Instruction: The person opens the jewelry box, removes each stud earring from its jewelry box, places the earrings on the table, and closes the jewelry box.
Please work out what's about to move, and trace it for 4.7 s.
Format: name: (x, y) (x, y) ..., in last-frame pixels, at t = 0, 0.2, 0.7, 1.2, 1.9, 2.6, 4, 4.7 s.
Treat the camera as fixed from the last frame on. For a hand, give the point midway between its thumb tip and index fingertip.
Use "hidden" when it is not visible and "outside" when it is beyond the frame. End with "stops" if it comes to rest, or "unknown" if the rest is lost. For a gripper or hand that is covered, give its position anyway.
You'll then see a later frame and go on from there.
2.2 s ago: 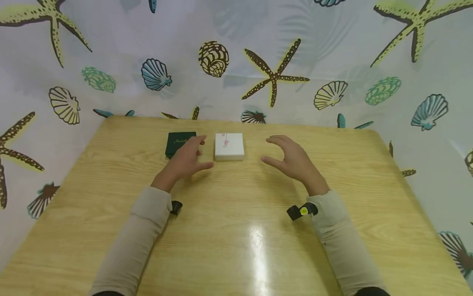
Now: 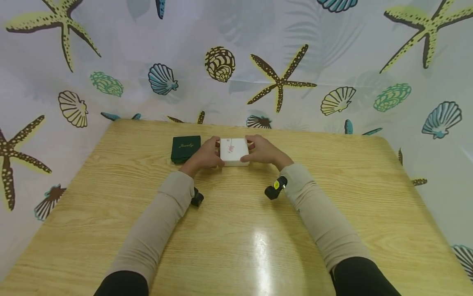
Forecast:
white box lid with pink print: (234, 150) (234, 152) (235, 156) (236, 162) (241, 175) (241, 182) stops
white jewelry box base with black lining: (234, 164) (234, 165) (235, 169) (237, 176) (241, 190) (241, 198) (237, 202) (238, 203)
left hand: (226, 151) (226, 151) (227, 155) (227, 161) (230, 173) (231, 181) (229, 186) (230, 186)
right hand: (241, 152) (242, 153) (243, 157) (245, 163) (251, 171) (252, 179) (241, 182) (241, 184)

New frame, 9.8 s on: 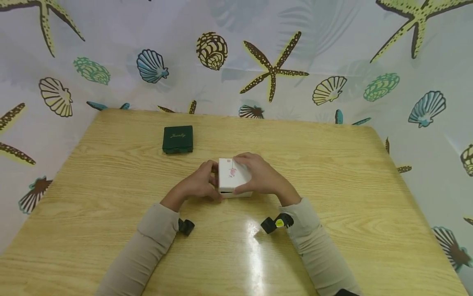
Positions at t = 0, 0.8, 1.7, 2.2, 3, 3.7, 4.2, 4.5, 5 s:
white box lid with pink print: (234, 173) (246, 162) (266, 150) (276, 150) (280, 152) (280, 150) stops
white jewelry box base with black lining: (234, 195) (235, 182) stops
right hand: (234, 174) (247, 163) (266, 152) (275, 151) (280, 153) (281, 151) (279, 151) stops

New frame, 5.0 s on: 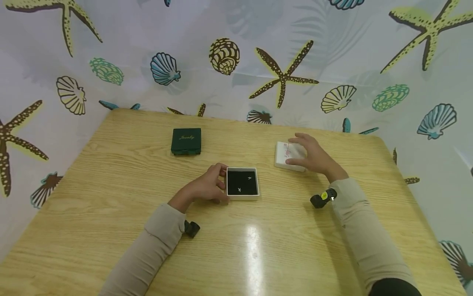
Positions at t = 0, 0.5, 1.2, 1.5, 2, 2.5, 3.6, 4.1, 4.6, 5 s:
right hand: (286, 153) (282, 157) (271, 165) (267, 165) (262, 168) (255, 175) stops

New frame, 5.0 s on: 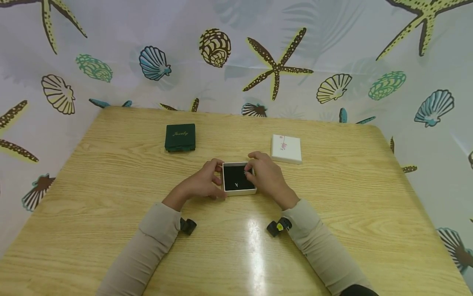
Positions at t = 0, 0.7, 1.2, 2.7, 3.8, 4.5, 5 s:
small silver stud earring: (245, 173) (245, 172) (246, 172) (247, 170) (257, 167) (265, 168) (269, 169)
right hand: (247, 172) (247, 171) (248, 171) (250, 170) (258, 165) (266, 168) (270, 168)

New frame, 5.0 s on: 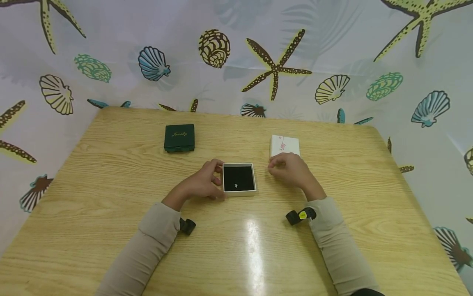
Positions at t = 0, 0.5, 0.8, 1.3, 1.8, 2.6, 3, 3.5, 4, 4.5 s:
right hand: (269, 169) (272, 170) (273, 170) (274, 170) (275, 170) (275, 171) (274, 171) (273, 167) (255, 171) (242, 181)

